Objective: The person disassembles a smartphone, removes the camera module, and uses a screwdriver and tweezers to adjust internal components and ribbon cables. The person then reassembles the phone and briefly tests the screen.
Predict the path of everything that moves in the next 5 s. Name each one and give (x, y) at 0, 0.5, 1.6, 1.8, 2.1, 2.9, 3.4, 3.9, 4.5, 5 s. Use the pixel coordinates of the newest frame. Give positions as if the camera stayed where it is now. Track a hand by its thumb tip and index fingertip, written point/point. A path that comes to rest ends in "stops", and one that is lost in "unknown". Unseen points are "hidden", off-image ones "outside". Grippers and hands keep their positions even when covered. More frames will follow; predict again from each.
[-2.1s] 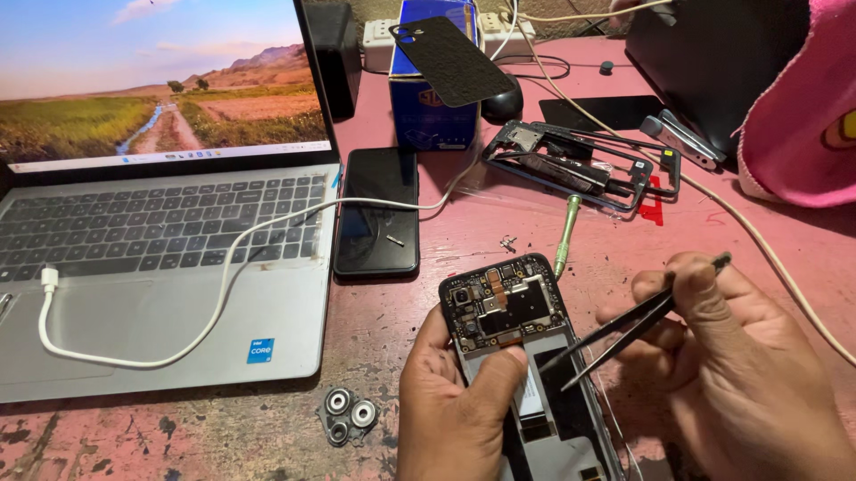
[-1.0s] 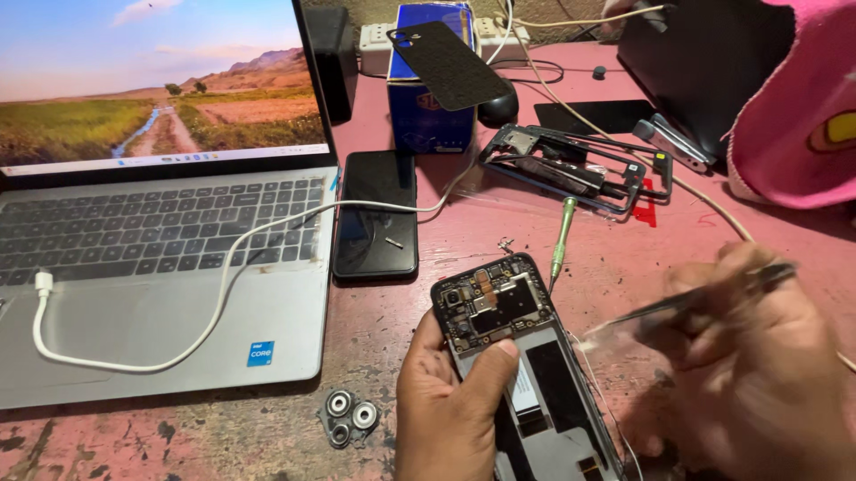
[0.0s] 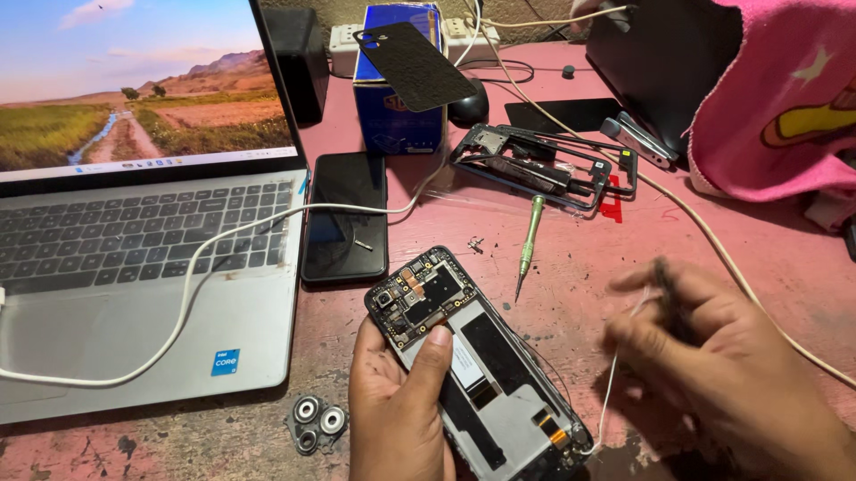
opened smartphone with exposed circuit board: (476, 366) (476, 367) (493, 379) stops
black metal tweezers: (669, 305) (613, 357) (594, 295) (592, 291) (623, 290) (653, 269) (663, 276) (660, 280) (672, 350) (674, 408)
left hand: (443, 327)/(425, 289) (444, 328)/(426, 289) (488, 349)/(475, 298) (487, 349)/(475, 291) (487, 349)/(479, 295) (488, 350)/(476, 299) (486, 351)/(473, 296) (485, 352)/(471, 300) (480, 351)/(470, 296) (478, 350)/(465, 298)
right hand: (619, 320)/(619, 289) (563, 390)/(578, 387) (552, 318)/(548, 318) (546, 317)/(555, 320) (585, 267)/(567, 281) (635, 281)/(620, 267) (609, 308)/(611, 282) (605, 310)/(607, 288) (586, 349)/(606, 326) (586, 388)/(599, 362)

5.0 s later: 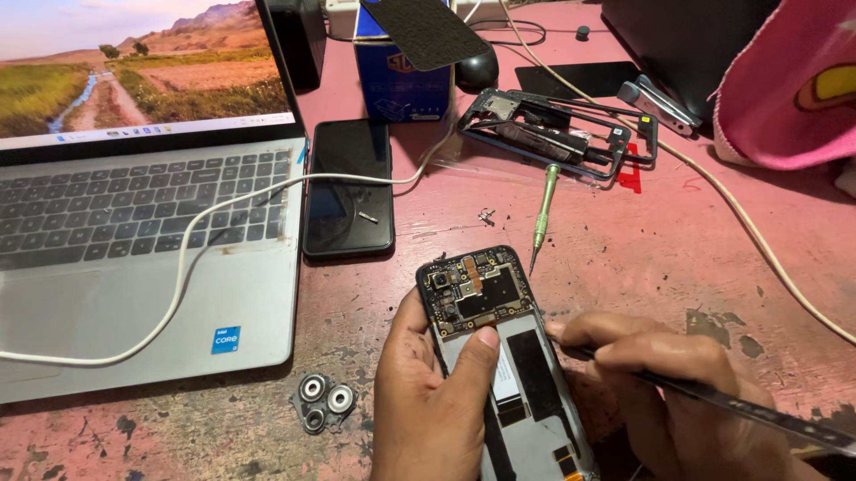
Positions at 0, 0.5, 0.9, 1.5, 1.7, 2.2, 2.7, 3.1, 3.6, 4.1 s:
opened smartphone with exposed circuit board: (504, 365) (501, 362) (500, 358) (501, 362) (494, 355) (486, 353) stops
black metal tweezers: (709, 395) (705, 426) (688, 444) (712, 445) (696, 460) (624, 443) (705, 396) (716, 403) (714, 381) (711, 375)
left hand: (493, 332)/(478, 277) (484, 335)/(464, 281) (483, 328)/(463, 280) (487, 327)/(470, 283) (477, 320)/(459, 274) (465, 313)/(443, 274) (461, 309)/(439, 272) stops
right hand: (609, 373)/(627, 346) (604, 399)/(616, 376) (632, 445)/(633, 410) (627, 413)/(645, 391) (652, 467)/(641, 424) (642, 469)/(625, 437) (648, 403)/(653, 381) (646, 403)/(657, 383) (655, 399)/(656, 381) (656, 399)/(660, 378)

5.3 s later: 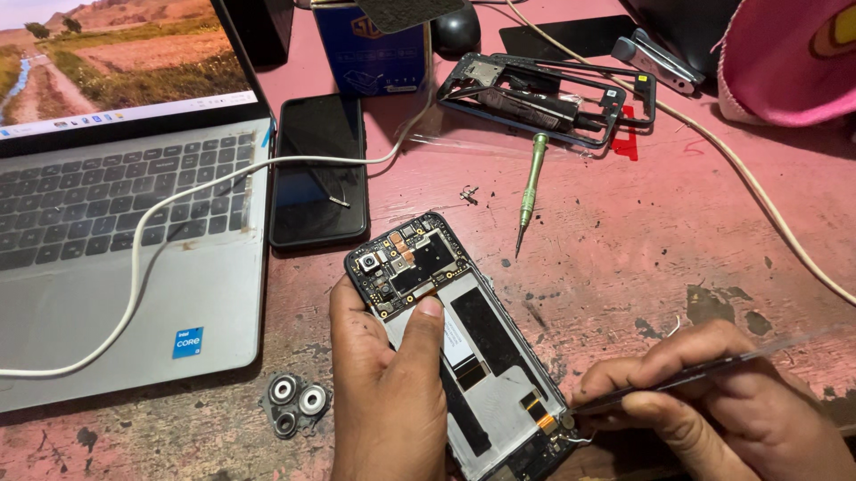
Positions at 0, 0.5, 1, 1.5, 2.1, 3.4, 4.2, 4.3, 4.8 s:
black metal tweezers: (702, 370) (711, 389) (712, 410) (710, 393) (668, 409) (638, 395) (648, 432) (679, 413) (624, 427)
right hand: (653, 410)/(650, 387) (639, 410)/(648, 381) (635, 424)/(645, 396) (652, 414)/(660, 388) (674, 432)/(645, 400) (618, 412)/(587, 381) (637, 429)/(591, 397) (663, 402)/(615, 390) (611, 434)/(565, 406)

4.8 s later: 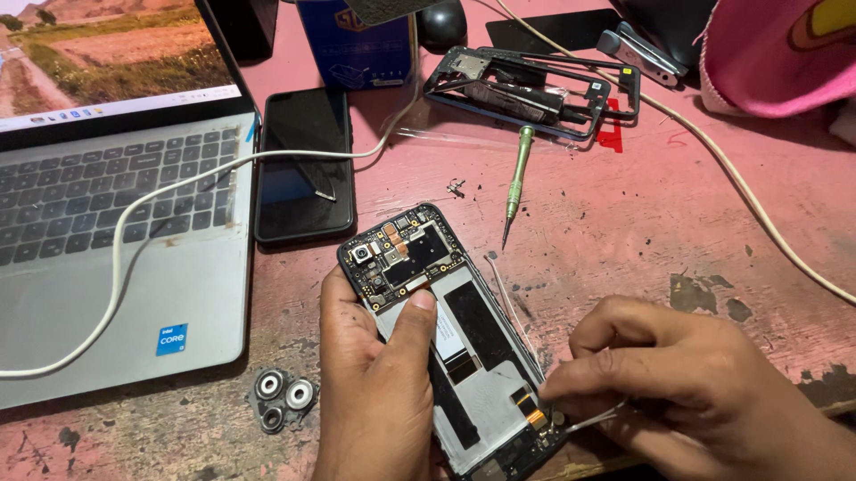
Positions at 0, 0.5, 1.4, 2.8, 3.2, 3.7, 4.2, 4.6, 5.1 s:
black metal tweezers: (609, 414) (605, 380) (714, 366) (685, 393) (690, 418) (691, 394) (690, 408) (692, 421) (691, 397)
left hand: (426, 295)/(400, 251) (426, 296)/(398, 253) (427, 293)/(397, 252) (427, 295)/(398, 252) (428, 293)/(399, 251) (428, 294)/(399, 251) (428, 294)/(400, 250) (429, 294)/(401, 249) (446, 301)/(371, 229)
right hand: (596, 422)/(550, 394) (572, 415)/(555, 395) (655, 404)/(668, 364) (610, 391)/(638, 384) (608, 407)/(631, 404) (615, 399)/(642, 389) (605, 400)/(636, 397) (603, 399)/(626, 395) (601, 409)/(616, 390)

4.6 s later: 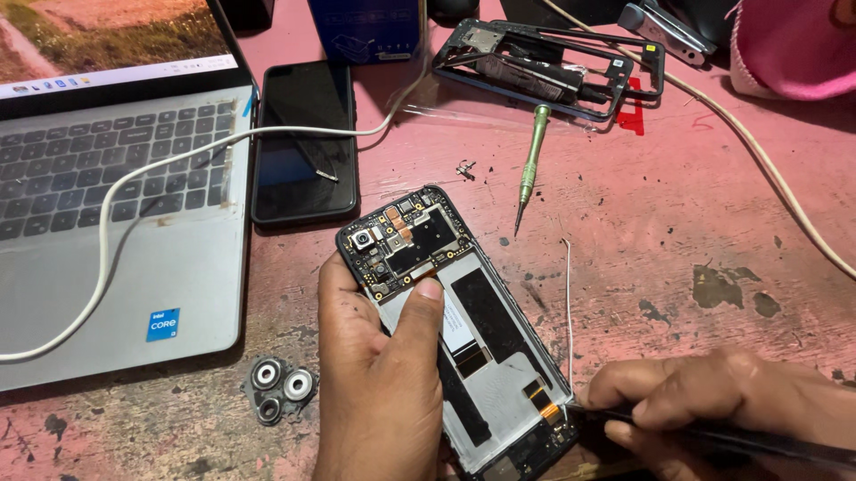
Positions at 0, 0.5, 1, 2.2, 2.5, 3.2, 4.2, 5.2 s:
opened smartphone with exposed circuit board: (457, 333) (455, 331) (372, 301) (483, 309) (479, 307) (475, 289) (468, 291) (468, 283)
black metal tweezers: (716, 433) (713, 404) (626, 217) (772, 221) (694, 245) (672, 331) (663, 319) (658, 317)
left hand: (432, 286)/(402, 237) (449, 293)/(371, 215) (317, 223)/(279, 163) (485, 251)/(427, 166) (466, 252)/(421, 204) (513, 393)/(495, 380) (507, 388)/(490, 381) (531, 376)/(507, 373)
right hand: (617, 404)/(642, 401) (613, 412)/(630, 394) (630, 278)/(596, 267) (739, 223)/(666, 280) (653, 303)/(633, 279) (647, 326)/(606, 346) (603, 351)/(613, 331) (607, 347)/(610, 326)

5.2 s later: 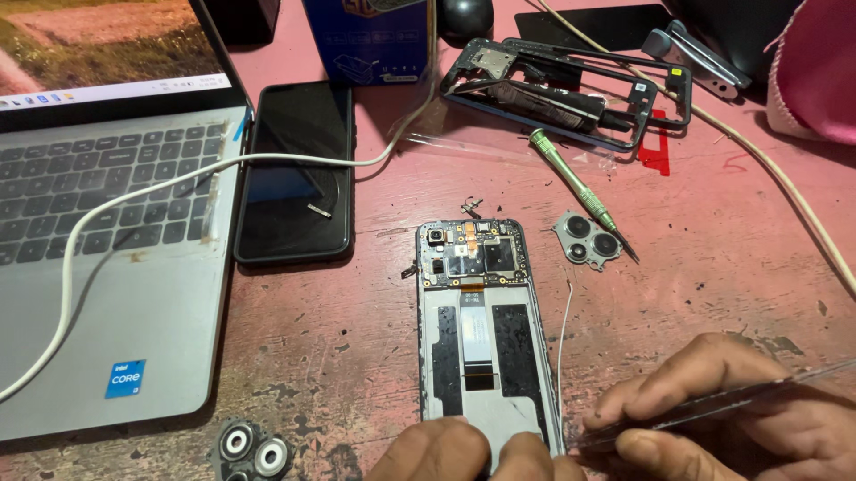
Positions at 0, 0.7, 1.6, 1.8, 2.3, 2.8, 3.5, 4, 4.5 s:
black metal tweezers: (709, 405) (709, 410) (715, 429) (712, 430) (709, 441) (709, 439) (707, 445) (722, 431) (721, 421)
left hand: (561, 475)/(533, 472) outside (513, 478)/(510, 464) outside/(512, 471) outside/(513, 472) outside/(509, 468) outside/(509, 472) (548, 480)/(540, 469) (563, 475)/outside
right hand: (647, 434)/(649, 409) (636, 445)/(639, 418) (622, 466)/(630, 439) (625, 463)/(634, 439) (621, 463)/(636, 447) (623, 465)/(634, 451) (616, 473)/(631, 457) (638, 454)/(652, 442) (615, 438)/(636, 406)

